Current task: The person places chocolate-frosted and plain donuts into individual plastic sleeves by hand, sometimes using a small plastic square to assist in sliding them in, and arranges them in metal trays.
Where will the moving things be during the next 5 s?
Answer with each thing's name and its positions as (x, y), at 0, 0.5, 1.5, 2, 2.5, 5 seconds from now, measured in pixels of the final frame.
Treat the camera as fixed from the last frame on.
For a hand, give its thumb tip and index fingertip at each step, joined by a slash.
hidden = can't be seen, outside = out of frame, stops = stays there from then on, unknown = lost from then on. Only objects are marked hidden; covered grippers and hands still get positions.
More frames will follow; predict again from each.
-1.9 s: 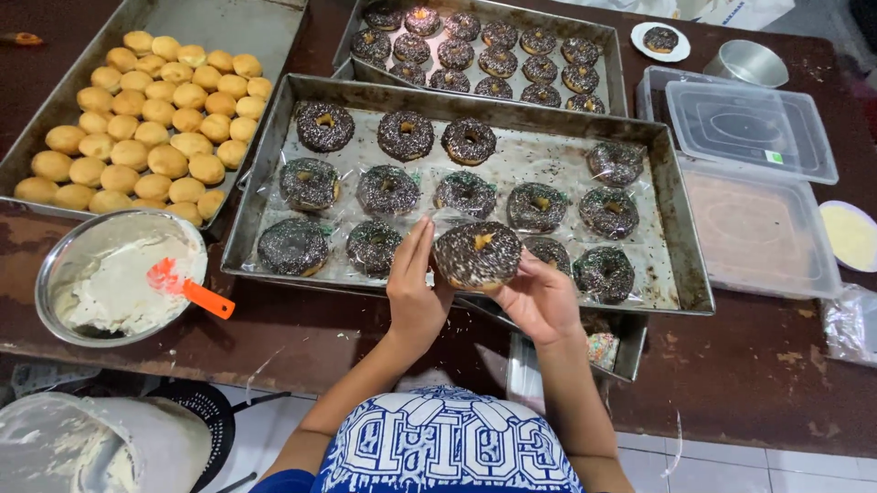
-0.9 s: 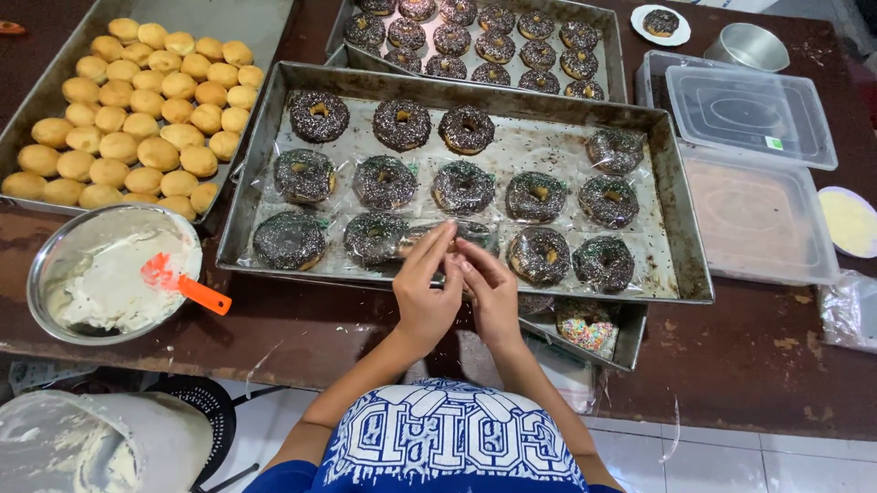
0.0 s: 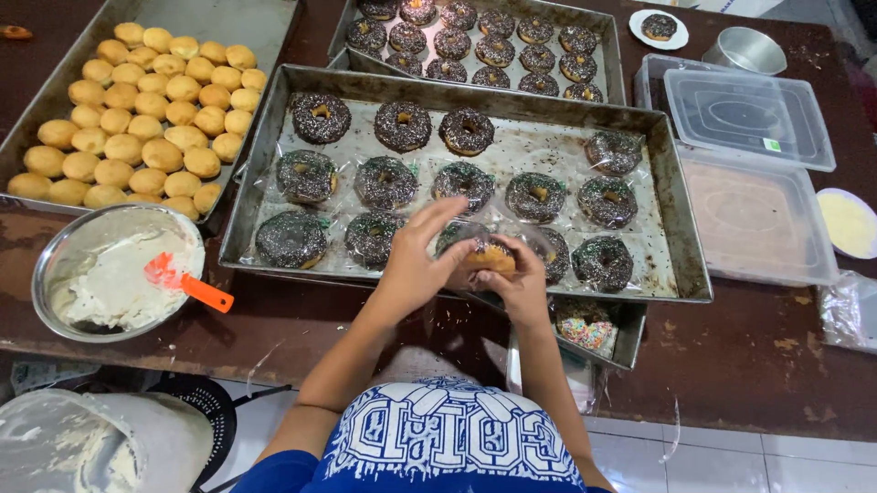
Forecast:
chocolate sprinkle donut: (482, 256) (489, 278) (490, 304) (478, 292) (480, 306) (532, 121)
clear plastic sleeve: (485, 249) (489, 265) (492, 292) (478, 284) (483, 296) (532, 121)
left hand: (466, 242)/(463, 200) (459, 235)/(473, 229) (479, 276)/(494, 249) (449, 256)/(463, 242) (448, 261)/(465, 252) (553, 206)/(566, 194)
right hand: (480, 274)/(491, 239) (543, 254)/(524, 239) (540, 235)/(524, 240) (685, 262)/(682, 261) (534, 288)/(537, 265) (599, 441)/(595, 450)

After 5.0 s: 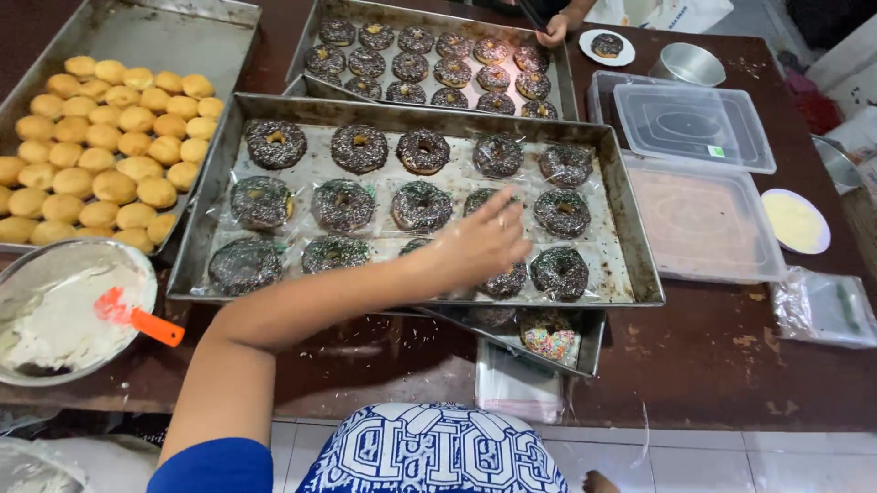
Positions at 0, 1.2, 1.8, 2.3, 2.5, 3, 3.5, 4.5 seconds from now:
chocolate sprinkle donut: (423, 151) (423, 151) (423, 151) (423, 151) (423, 151) (423, 151) (419, 154) (413, 135)
clear plastic sleeve: hidden hidden (499, 382) (447, 392) (376, 341) (244, 342) (298, 290) (308, 226)
left hand: (505, 249)/(517, 236) (482, 387)/(487, 374) (476, 383)/(488, 374) (434, 375)/(447, 366) (325, 340)/(331, 323) (189, 345)/(182, 333) (256, 308)/(260, 298) (277, 227)/(281, 205)
right hand: (581, 467)/(578, 476) (561, 442)/(558, 447) (609, 475)/(623, 475) unknown

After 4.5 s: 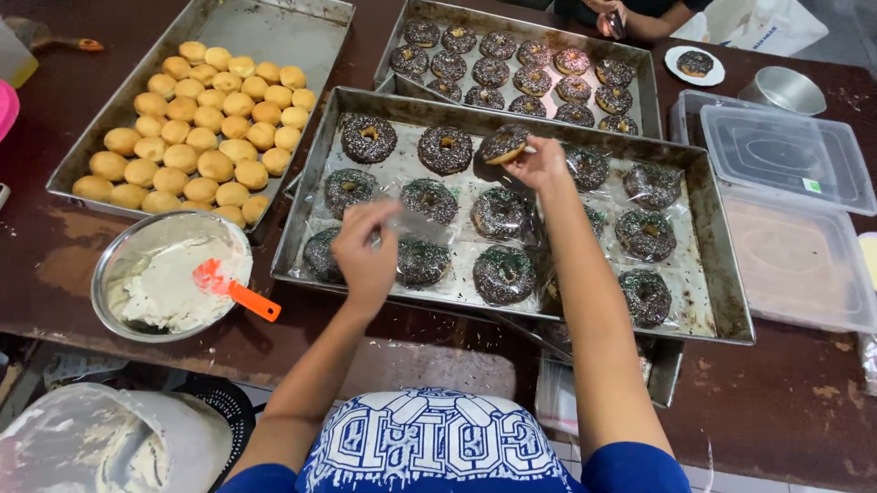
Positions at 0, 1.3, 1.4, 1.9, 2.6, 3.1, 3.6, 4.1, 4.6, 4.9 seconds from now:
chocolate sprinkle donut: (503, 144) (504, 128) (506, 129) (487, 151) (464, 172) (451, 174) (417, 180) (421, 199) (446, 208) (458, 213)
clear plastic sleeve: (418, 226) (406, 200) (412, 200) (427, 169) (427, 168) (430, 165) (419, 179) (423, 199) (446, 205) (455, 207)
left hand: (388, 224)/(397, 204) (412, 209)/(422, 186) (413, 205)/(423, 191) (418, 185)/(427, 169) (420, 198)/(425, 161) (418, 197)/(424, 163) (407, 188)/(410, 156) (409, 191)/(415, 159) (430, 200)/(445, 171) (451, 225)/(460, 173)
right hand: (527, 137)/(517, 138) (547, 117)/(529, 117) (546, 115)/(532, 119) (528, 130)/(502, 121) (503, 168)/(491, 165) (500, 174)/(486, 163) (459, 173)/(438, 175) (502, 180)/(497, 165) (447, 236)/(450, 172) (466, 221)/(458, 190)

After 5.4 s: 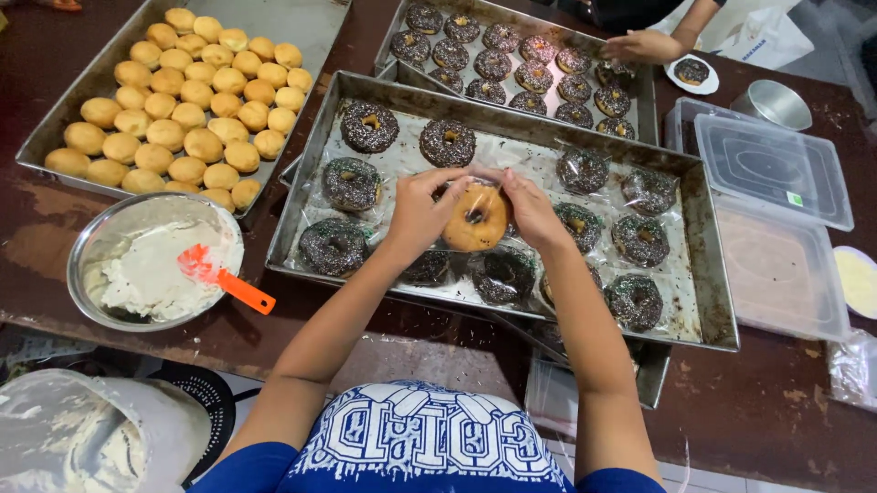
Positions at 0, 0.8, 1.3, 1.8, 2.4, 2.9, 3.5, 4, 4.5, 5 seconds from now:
chocolate sprinkle donut: (474, 216) (465, 230) (479, 247) (483, 266) (471, 270) (465, 290) (460, 320) (492, 192) (517, 159) (520, 157)
clear plastic sleeve: (476, 207) (471, 216) (478, 237) (488, 254) (477, 260) (468, 285) (457, 316) (492, 188) (517, 159) (520, 157)
left hand: (466, 182)/(468, 170) (445, 177)/(448, 181) (464, 200)/(473, 185) (476, 227)/(489, 206) (449, 218)/(464, 204) (437, 239)/(449, 235) (416, 262)/(421, 267) (484, 148)/(499, 132) (489, 149)/(502, 143) (493, 185)/(508, 167)
right hand: (507, 169)/(477, 171) (542, 165)/(539, 169) (478, 196)/(482, 182) (549, 184)/(537, 192) (606, 227)/(588, 221) (524, 281)/(526, 272) (529, 321)/(519, 312) (534, 187)/(531, 178) (550, 170)/(551, 170) (573, 229)/(575, 211)

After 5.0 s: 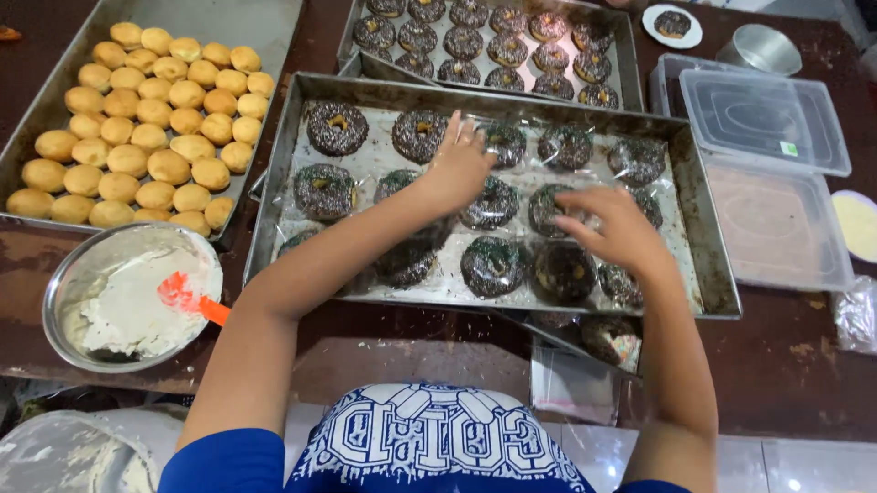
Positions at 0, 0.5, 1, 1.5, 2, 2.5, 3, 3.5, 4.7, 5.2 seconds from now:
chocolate sprinkle donut: (419, 136) (419, 136) (419, 136) (419, 136) (419, 136) (419, 136) (419, 136) (419, 136) (435, 129) (430, 117)
clear plastic sleeve: hidden hidden (582, 388) (586, 393) (581, 389) (591, 392) (575, 388) (559, 356) (345, 292) (345, 284)
left hand: (475, 180)/(489, 159) (544, 404)/(568, 386) (553, 409)/(559, 401) (554, 395)/(554, 393) (568, 393)/(562, 384) (586, 381)/(589, 371) (567, 382)/(578, 378) (538, 388)/(559, 382) (310, 288)/(312, 263) (307, 285)/(308, 261)
right hand: (562, 224)/(563, 203) (711, 486)/(727, 472) (681, 426)/(689, 415) (632, 396)/(644, 387) (584, 396)/(586, 380) (604, 389)/(608, 385) (594, 397)/(590, 386) (586, 386)/(589, 381) (446, 124)/(447, 114) (461, 113)/(447, 109)

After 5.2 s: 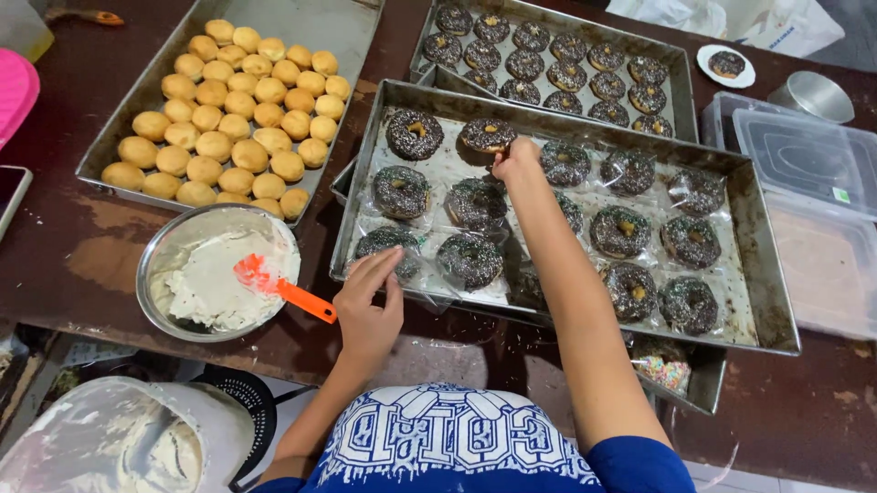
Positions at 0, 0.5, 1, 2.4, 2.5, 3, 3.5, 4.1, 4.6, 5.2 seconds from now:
chocolate sprinkle donut: (488, 136) (482, 133) (554, 152) (551, 281) (550, 292) (535, 284) (526, 276) (505, 281) (490, 284) (508, 296)
clear plastic sleeve: (428, 278) (425, 265) (454, 235) (492, 281) (492, 279) (495, 287) (505, 280) (500, 280) (492, 281) (513, 292)
left hand: (391, 275)/(398, 252) (390, 269)/(395, 245) (409, 240)/(419, 216) (475, 274)/(485, 237) (478, 277)/(485, 236) (476, 283)/(492, 245) (487, 285)/(499, 251) (488, 285)/(500, 250) (478, 272)/(490, 237) (484, 291)/(518, 282)
right hand: (519, 134)/(506, 129) (509, 130)/(496, 128) (606, 138)/(578, 130) (613, 290)/(576, 257) (614, 295)/(576, 261) (595, 299)/(559, 267) (582, 315)/(563, 273) (518, 309)/(520, 268) (520, 303)/(532, 282) (506, 306)/(513, 272)

